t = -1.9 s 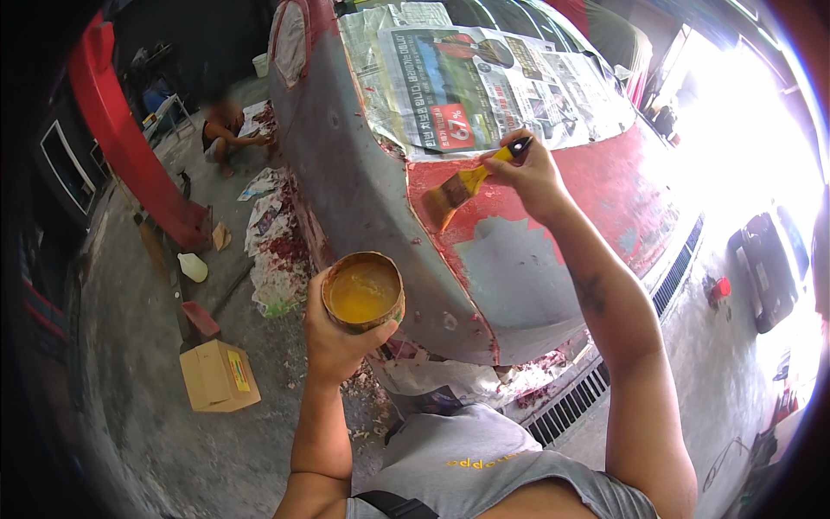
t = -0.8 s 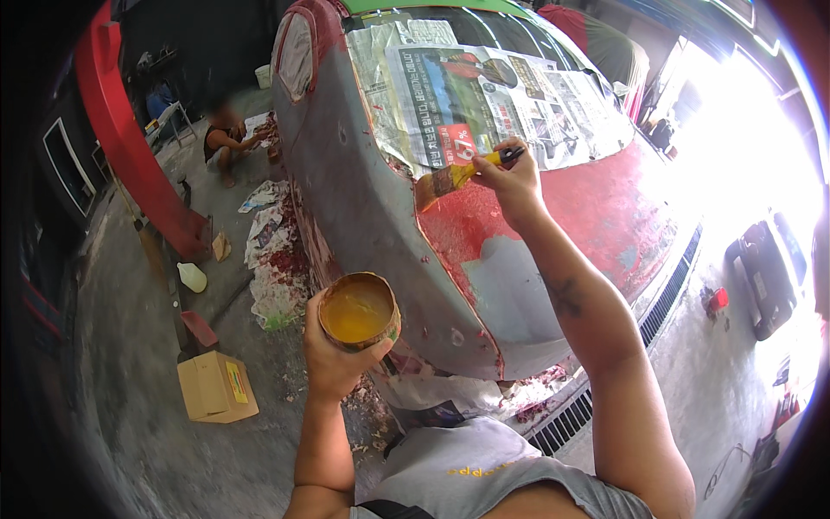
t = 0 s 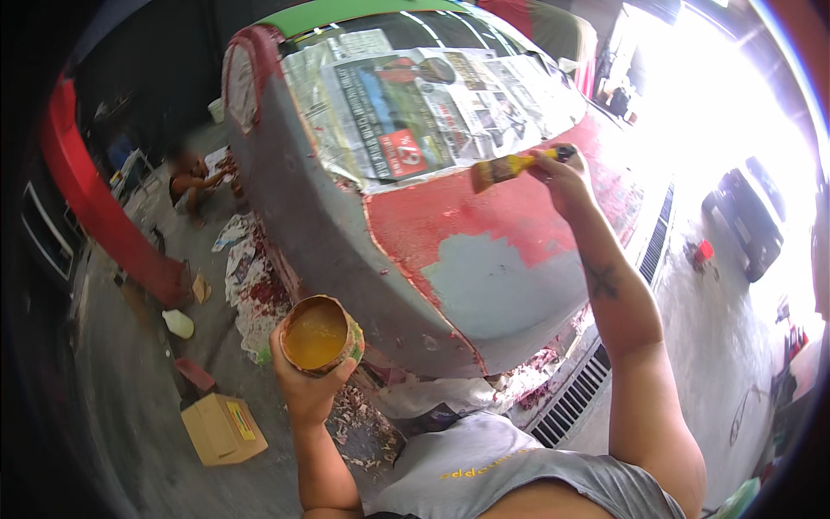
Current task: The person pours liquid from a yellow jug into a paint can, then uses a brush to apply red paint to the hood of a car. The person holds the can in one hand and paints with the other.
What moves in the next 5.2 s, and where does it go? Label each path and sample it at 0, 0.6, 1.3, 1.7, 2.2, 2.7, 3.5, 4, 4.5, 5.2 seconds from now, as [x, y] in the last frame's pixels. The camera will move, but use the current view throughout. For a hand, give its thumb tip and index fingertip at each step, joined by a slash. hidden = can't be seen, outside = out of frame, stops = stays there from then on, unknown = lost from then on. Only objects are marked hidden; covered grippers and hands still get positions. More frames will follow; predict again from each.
open paint can: [320, 336] [344, 327] [341, 338] [407, 311] [525, 294] [588, 265] [560, 245] [502, 271] [474, 278] [468, 277]
yellow-handled paintbrush: [515, 165] [516, 206] [554, 185] [581, 153] [622, 177] [651, 230] [592, 185] [538, 163] [522, 178] [545, 150]
left hand: [353, 361]/[300, 313] [373, 357]/[317, 301] [372, 366]/[314, 308] [444, 344]/[378, 280] [557, 312]/[498, 270] [602, 289]/[573, 241] [579, 269]/[543, 225] [535, 294]/[480, 251] [508, 300]/[447, 258] [504, 300]/[439, 255]
right hand: [531, 153]/[542, 146] [540, 186]/[552, 178] [567, 169]/[579, 163] [608, 156]/[609, 151] [643, 176]/[641, 177] [650, 225]/[659, 197] [615, 171]/[610, 174] [545, 169]/[550, 159] [532, 182]/[536, 170] [550, 154]/[553, 147]

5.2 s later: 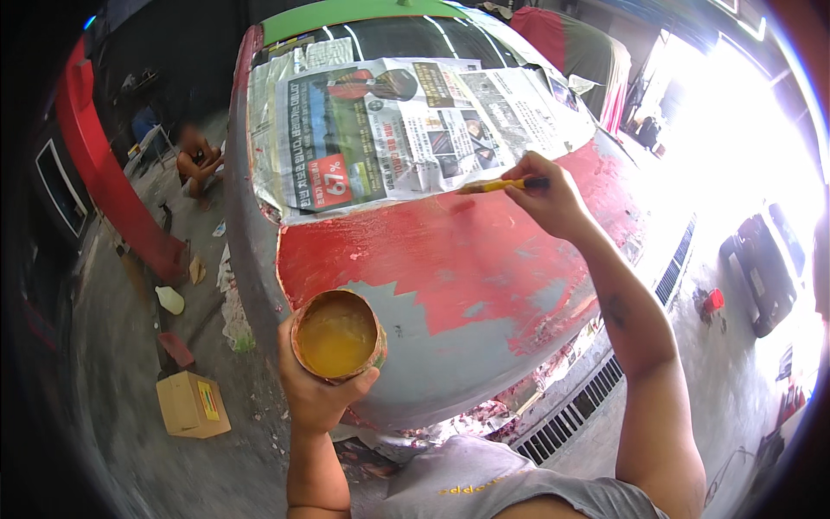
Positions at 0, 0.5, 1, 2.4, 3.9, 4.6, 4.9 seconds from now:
open paint can: [338, 337] [340, 331] [343, 330] [312, 348] [364, 336] [467, 315] [452, 296]
yellow-handled paintbrush: [499, 186] [510, 187] [494, 205] [512, 190] [573, 202] [517, 272] [533, 237]
left hand: [376, 371]/[313, 308] [375, 366]/[314, 302] [379, 364]/[316, 301] [353, 380]/[283, 319] [403, 372]/[343, 303] [484, 347]/[450, 285] [480, 324]/[432, 270]
right hand: [505, 191]/[511, 182] [524, 189]/[530, 184] [505, 196]/[514, 191] [525, 183]/[526, 182] [601, 193]/[601, 185] [538, 238]/[536, 244] [571, 227]/[561, 228]

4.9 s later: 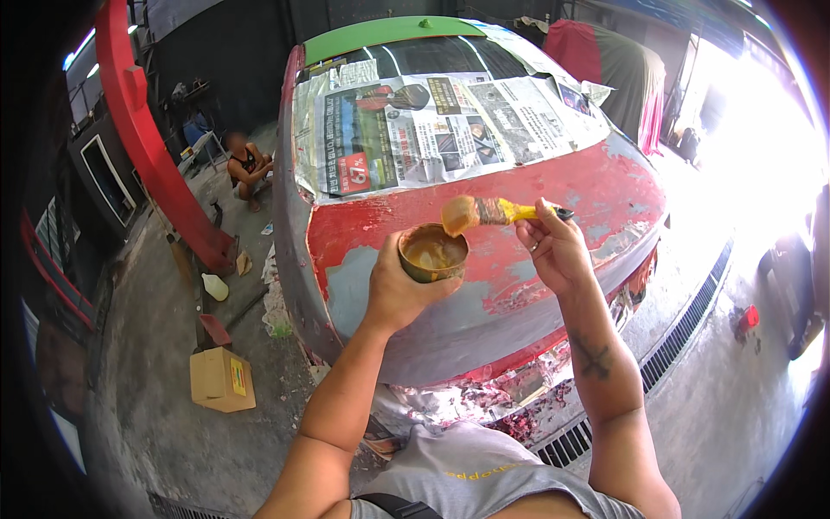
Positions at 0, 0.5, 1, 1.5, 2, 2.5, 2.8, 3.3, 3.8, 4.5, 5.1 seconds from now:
open paint can: [433, 254] [338, 276] [314, 313] [310, 325] [304, 322] [318, 325] [329, 322] [333, 322] [335, 322] [335, 323] [322, 318]
yellow-handled paintbrush: [508, 211] [458, 241] [504, 214] [463, 217] [511, 224] [513, 233] [454, 245] [507, 201] [454, 214] [490, 191] [498, 174]
left hand: [455, 279]/[419, 234] [364, 293]/[326, 259] [341, 333]/[298, 292] [337, 350]/[292, 301] [330, 349]/[284, 299] [343, 351]/[298, 301] [354, 350]/[307, 296] [360, 349]/[312, 297] [363, 349]/[313, 296] [363, 350]/[313, 296] [349, 344]/[301, 297]
right hand: [542, 202]/[535, 204] [475, 238]/[476, 226] [510, 191]/[518, 187] [471, 191]/[481, 191] [519, 199]/[530, 200] [521, 210]/[531, 207] [470, 223]/[482, 220] [523, 184]/[534, 183] [470, 190]/[482, 185] [502, 167]/[515, 168] [506, 154]/[518, 156]

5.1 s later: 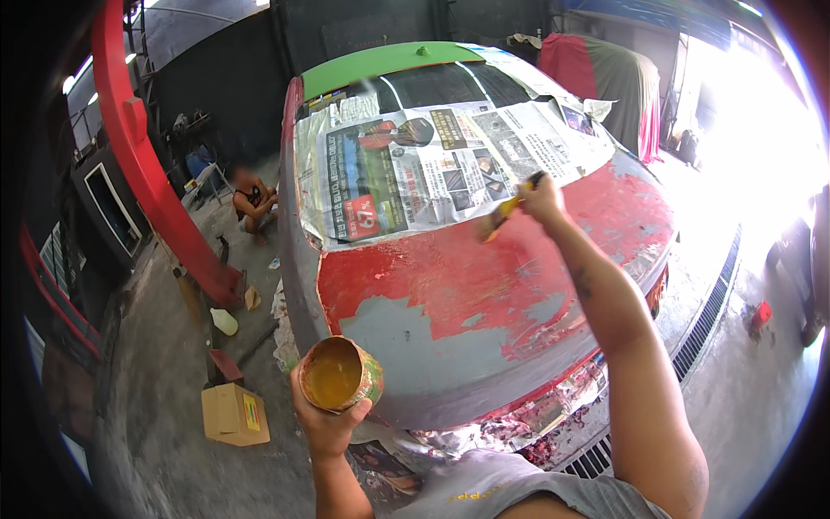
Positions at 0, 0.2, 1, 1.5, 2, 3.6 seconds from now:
open paint can: [340, 375] [339, 372] [384, 366] [462, 311] [489, 296] [446, 275]
yellow-handled paintbrush: [508, 208] [555, 188] [590, 242] [555, 282] [577, 295] [657, 295]
left hand: [370, 400]/[317, 353] [370, 397]/[316, 351] [420, 394]/[359, 339] [481, 344]/[443, 282] [503, 326]/[477, 268] [465, 303]/[439, 252]
right hand: [515, 187]/[528, 188] [557, 169]/[565, 166] [617, 242]/[618, 238] [600, 274]/[597, 273] [616, 274]/[614, 277] [671, 319]/[676, 318]

